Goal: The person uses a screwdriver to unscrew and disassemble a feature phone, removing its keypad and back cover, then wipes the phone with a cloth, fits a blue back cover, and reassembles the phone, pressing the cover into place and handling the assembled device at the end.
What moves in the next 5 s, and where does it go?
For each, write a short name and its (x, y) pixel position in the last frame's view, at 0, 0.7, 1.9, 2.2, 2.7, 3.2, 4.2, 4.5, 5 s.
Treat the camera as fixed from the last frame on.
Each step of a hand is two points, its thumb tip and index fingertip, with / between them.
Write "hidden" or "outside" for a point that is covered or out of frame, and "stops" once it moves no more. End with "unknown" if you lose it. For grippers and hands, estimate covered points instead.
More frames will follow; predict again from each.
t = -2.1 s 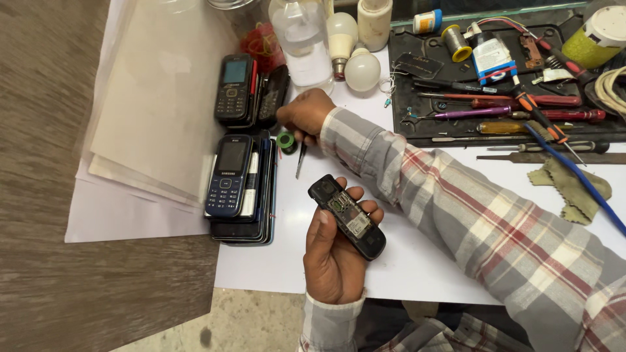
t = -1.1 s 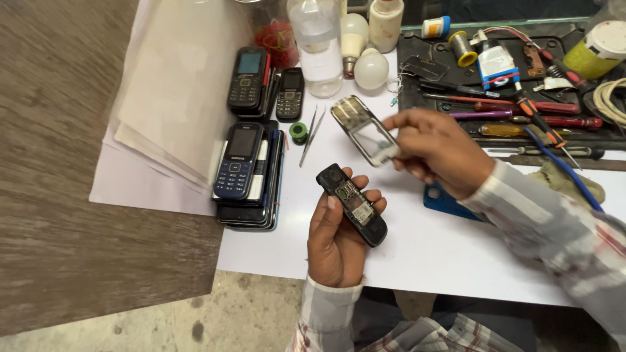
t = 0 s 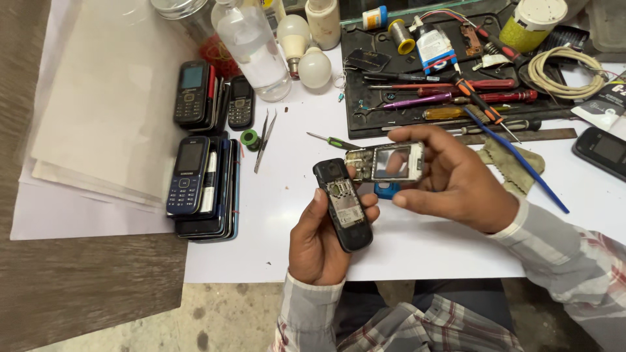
black feature phone body: (343, 204) (348, 212) (349, 209) (351, 198) (365, 200) (366, 202) (406, 220) (403, 216) (403, 216)
black phone front cover with keypad: (385, 163) (402, 150) (391, 182) (381, 190) (367, 197) (366, 200) (406, 218) (404, 210) (403, 216)
left hand: (317, 193)/(346, 172) (327, 201)/(347, 176) (333, 188)/(342, 187) (309, 185)/(343, 171) (311, 194)/(354, 171) (328, 192)/(349, 168) (363, 217)/(373, 200) (356, 214)/(363, 195) (356, 211)/(355, 182)
right hand: (402, 198)/(393, 136) (397, 182)/(412, 121) (395, 216)/(400, 172) (382, 220)/(391, 182) (368, 229)/(377, 188) (387, 215)/(386, 193) (416, 239)/(422, 216) (430, 233)/(424, 201) (442, 218)/(432, 205)

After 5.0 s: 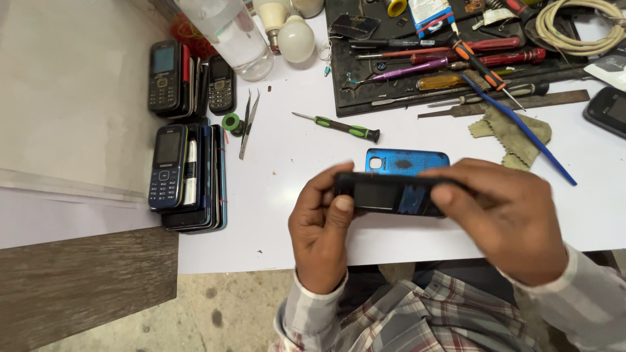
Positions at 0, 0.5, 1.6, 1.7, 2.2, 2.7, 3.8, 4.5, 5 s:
black feature phone body: (399, 196) (405, 206) (401, 218) (398, 215) (388, 207) (323, 215) (342, 202) (357, 202) (373, 202)
black phone front cover with keypad: (399, 196) (405, 203) (401, 214) (398, 211) hidden hidden hidden hidden hidden
blue phone back cover: (407, 162) (407, 162) (407, 162) (407, 162) (407, 162) (407, 162) (413, 161) (370, 196) (370, 206)
left hand: (350, 193)/(348, 162) (390, 219)/(380, 200) (379, 226)/(370, 211) (374, 224)/(368, 208) (373, 220)/(363, 199) (296, 198)/(320, 181) (304, 191)/(337, 164) (328, 192)/(366, 165) (332, 195)/(364, 161)
right hand: (441, 195)/(430, 181) (455, 213)/(441, 183) (451, 224)/(449, 196) (445, 218)/(446, 193) (433, 207)/(431, 199) (392, 230)/(395, 204) (420, 182)/(421, 159) (379, 232)/(392, 168) (381, 238)/(384, 182)

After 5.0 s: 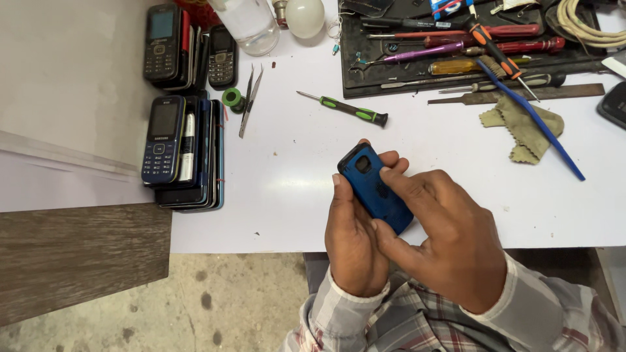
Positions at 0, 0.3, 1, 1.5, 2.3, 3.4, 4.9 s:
black feature phone body: (373, 190) (373, 192) (391, 223) (404, 220) (416, 220) (397, 196) (376, 232)
blue phone back cover: (377, 190) (376, 192) (396, 227) (411, 228) (420, 227) hidden (377, 237)
left hand: (332, 180)/(366, 148) (367, 178)/(371, 147) (389, 211)/(363, 169) (404, 212)/(381, 168) (407, 210)/(390, 169) (387, 191)/(380, 163) (356, 195)/(403, 210)
right hand: (379, 226)/(387, 169) (383, 233)/(390, 179) (424, 262)/(417, 232) (434, 251)/(425, 237) (437, 254)/(413, 228) (407, 237)/(403, 189) (422, 138)/(427, 87)

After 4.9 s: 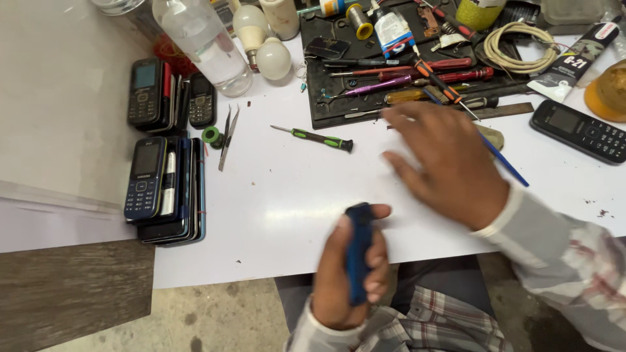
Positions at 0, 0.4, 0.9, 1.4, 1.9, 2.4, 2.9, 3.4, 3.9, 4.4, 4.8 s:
black feature phone body: (359, 252) (339, 222) (385, 231) (379, 236) (372, 236) (377, 237) (346, 166) (345, 132) (337, 160) (347, 147) (346, 164)
blue phone back cover: (358, 256) (339, 222) (385, 233) (379, 236) (372, 236) (377, 237) (346, 166) (344, 129) (337, 160) (347, 147) (343, 165)
olive cleaning cloth: (491, 139) (472, 139) (358, 159) (377, 192) (371, 195) (375, 193) (353, 128) (360, 149) (353, 153) (344, 149) (365, 127)
blue toothbrush: (499, 156) (466, 105) (480, 127) stops
left hand: (337, 218)/(383, 229) (306, 195)/(348, 167) (351, 195)/(386, 176) (346, 201)/(379, 182) (343, 203)/(371, 178) (350, 204)/(371, 179) (327, 134)/(346, 114) (341, 137)/(342, 105) (324, 134)/(338, 108) (306, 149)/(349, 118) (365, 158)/(357, 146)
right hand: (391, 159)/(390, 115) (485, 139)/(483, 126) (375, 191)/(366, 170) (392, 223)/(386, 200) (388, 227)/(377, 203) (381, 214)/(382, 204) (365, 149)/(358, 130) (358, 133)/(361, 134) (353, 150)/(353, 145) (342, 184)/(339, 170) (374, 125)/(366, 127)

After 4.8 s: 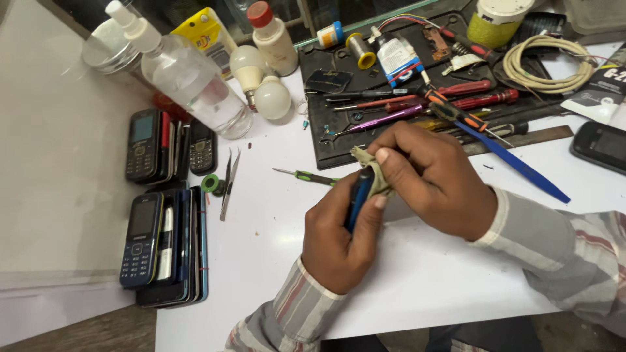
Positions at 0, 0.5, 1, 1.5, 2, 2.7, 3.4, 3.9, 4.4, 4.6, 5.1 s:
black feature phone body: (358, 200) (345, 216) (360, 205) (369, 210) (360, 188) (362, 192) (329, 174) (311, 149) (364, 156) (378, 181) (381, 170)
black phone front cover with keypad: hidden hidden (360, 205) (369, 210) (360, 188) (346, 181) (329, 174) (311, 149) (364, 156) (378, 181) (381, 170)
blue phone back cover: (355, 202) (341, 218) hidden hidden hidden hidden hidden hidden hidden hidden hidden
olive cleaning cloth: (375, 171) (353, 202) (356, 165) (361, 155) (355, 215) (369, 142) (368, 215) (366, 205) (364, 187) (367, 144) (384, 118)
left hand: (379, 195)/(369, 179) (312, 165)/(372, 189) (323, 167)/(378, 201) (327, 168)/(384, 198) (309, 157)/(376, 167) (369, 183)/(391, 187) (324, 168)/(327, 177) (318, 155)/(322, 152) (331, 161)/(356, 144) (347, 171)/(378, 158) (359, 170)/(376, 166)
right hand: (386, 158)/(377, 158) (359, 206)/(361, 186) (360, 196)/(368, 176) (367, 195)/(367, 181) (358, 242)/(360, 228) (374, 168)/(375, 152) (365, 201)/(370, 204) (372, 203)/(371, 199) (371, 215)/(361, 200) (386, 152)/(376, 129) (391, 139)/(387, 117)

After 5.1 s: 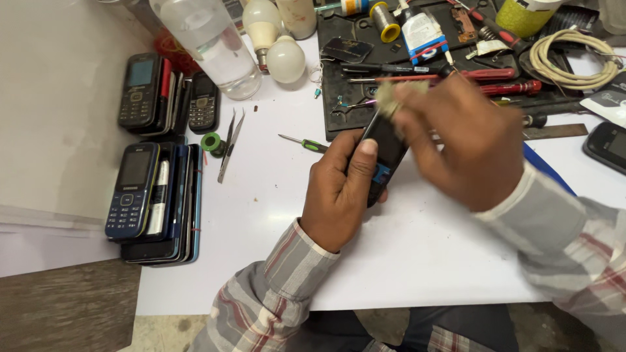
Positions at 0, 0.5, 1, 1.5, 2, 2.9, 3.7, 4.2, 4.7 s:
black feature phone body: (386, 152) (366, 139) (371, 141) (384, 148) (372, 154) (338, 140) (256, 101) (267, 93) (282, 86)
black phone front cover with keypad: (386, 152) (366, 139) (371, 141) (384, 148) (366, 145) (338, 140) (256, 101) (267, 93) (282, 86)
olive cleaning cloth: (398, 97) (356, 163) (360, 168) (404, 109) (383, 112) (410, 84) (370, 130) (355, 83) (316, 31)
left hand: (365, 148)/(381, 148) (328, 132)/(361, 157) (335, 130)/(368, 156) (400, 161)/(367, 170) (370, 142)/(379, 108) (335, 125)/(348, 133) (264, 112)/(260, 97) (267, 110)/(262, 96) (288, 117)/(284, 104)
right hand: (402, 120)/(402, 96) (367, 188)/(360, 166) (371, 187)/(366, 167) (418, 110)/(419, 111) (388, 149)/(395, 130) (421, 90)/(429, 80) (384, 133)/(380, 124) (376, 86)/(371, 77) (362, 131)/(360, 109)

